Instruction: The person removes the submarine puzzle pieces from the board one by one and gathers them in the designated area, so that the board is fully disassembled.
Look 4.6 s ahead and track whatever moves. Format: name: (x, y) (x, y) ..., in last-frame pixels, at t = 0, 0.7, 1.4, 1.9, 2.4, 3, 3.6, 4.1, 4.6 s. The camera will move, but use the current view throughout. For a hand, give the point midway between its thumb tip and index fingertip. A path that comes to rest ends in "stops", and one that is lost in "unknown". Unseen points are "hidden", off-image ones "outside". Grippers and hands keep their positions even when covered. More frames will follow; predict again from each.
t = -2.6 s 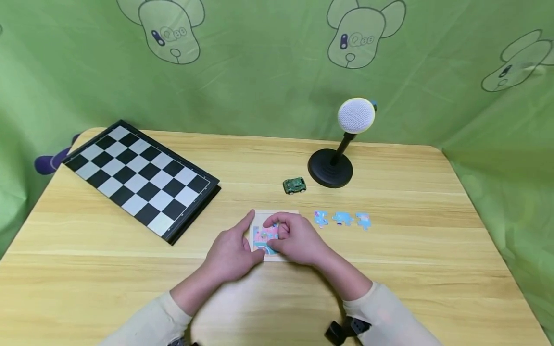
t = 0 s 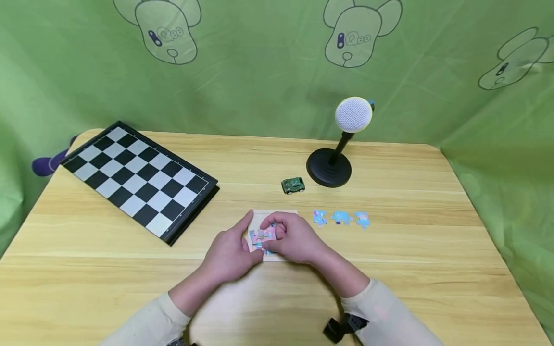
pink and yellow edge puzzle piece: (258, 236) (269, 233) (305, 236) (321, 237) stops
right hand: (276, 237) (286, 235) (320, 238) (337, 239) (338, 239) (337, 236) (303, 236) (285, 234) (287, 235)

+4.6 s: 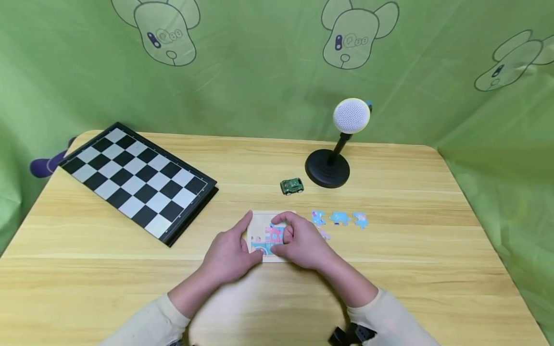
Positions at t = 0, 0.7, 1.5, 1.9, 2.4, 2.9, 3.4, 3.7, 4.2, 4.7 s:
pink center puzzle piece: (274, 235) (273, 234) (271, 238) (272, 237) (288, 233) (317, 235) (331, 237) (338, 238) (343, 238) (343, 238)
right hand: (286, 236) (283, 237) (284, 241) (285, 240) (302, 237) (329, 238) (345, 240) (351, 239) (355, 241) (356, 241)

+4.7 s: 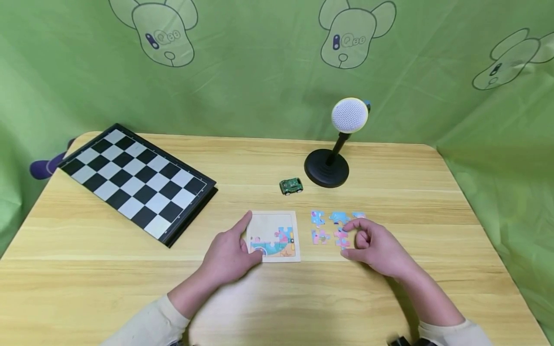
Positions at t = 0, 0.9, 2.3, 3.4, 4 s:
right hand: (356, 241) (307, 234) (297, 236) (298, 238) (306, 239)

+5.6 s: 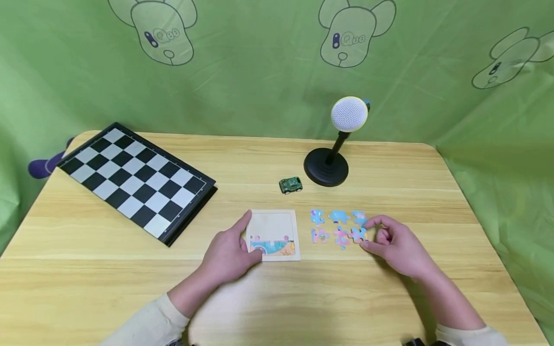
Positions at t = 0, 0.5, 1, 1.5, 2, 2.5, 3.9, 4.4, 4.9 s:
right hand: (374, 236) (376, 235) (375, 232) (351, 229) (307, 232) (281, 231) (276, 235) (275, 240) (279, 240)

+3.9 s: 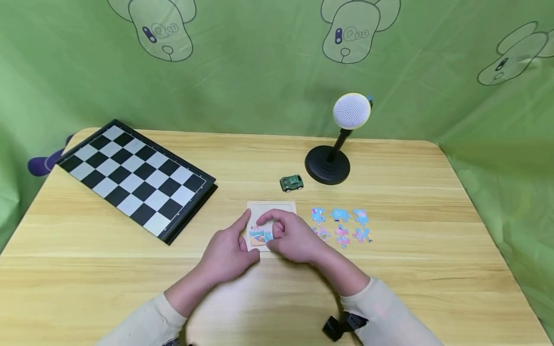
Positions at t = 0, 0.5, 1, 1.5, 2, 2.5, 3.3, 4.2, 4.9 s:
teal and orange striped corner puzzle piece: (258, 237) (258, 237) (263, 238) (296, 248) (318, 257) (321, 258) hidden hidden hidden
right hand: (277, 234) (275, 239) (280, 239) (312, 250) (334, 257) (338, 259) (310, 243) (292, 239) (293, 239)

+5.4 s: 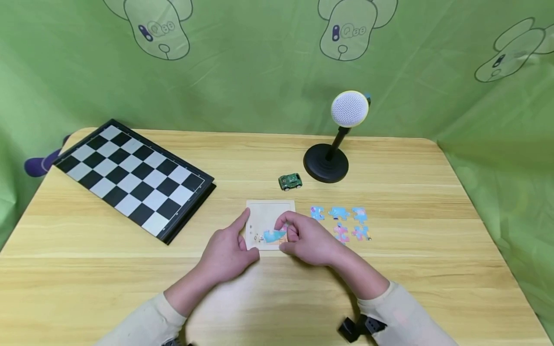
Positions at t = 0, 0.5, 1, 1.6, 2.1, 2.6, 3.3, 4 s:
teal edge puzzle piece: (272, 236) (272, 238) (268, 241) (279, 243) (317, 250) (339, 253) (345, 257) hidden
right hand: (291, 237) (290, 238) (286, 242) (298, 244) (333, 250) (355, 255) (361, 257) (316, 239)

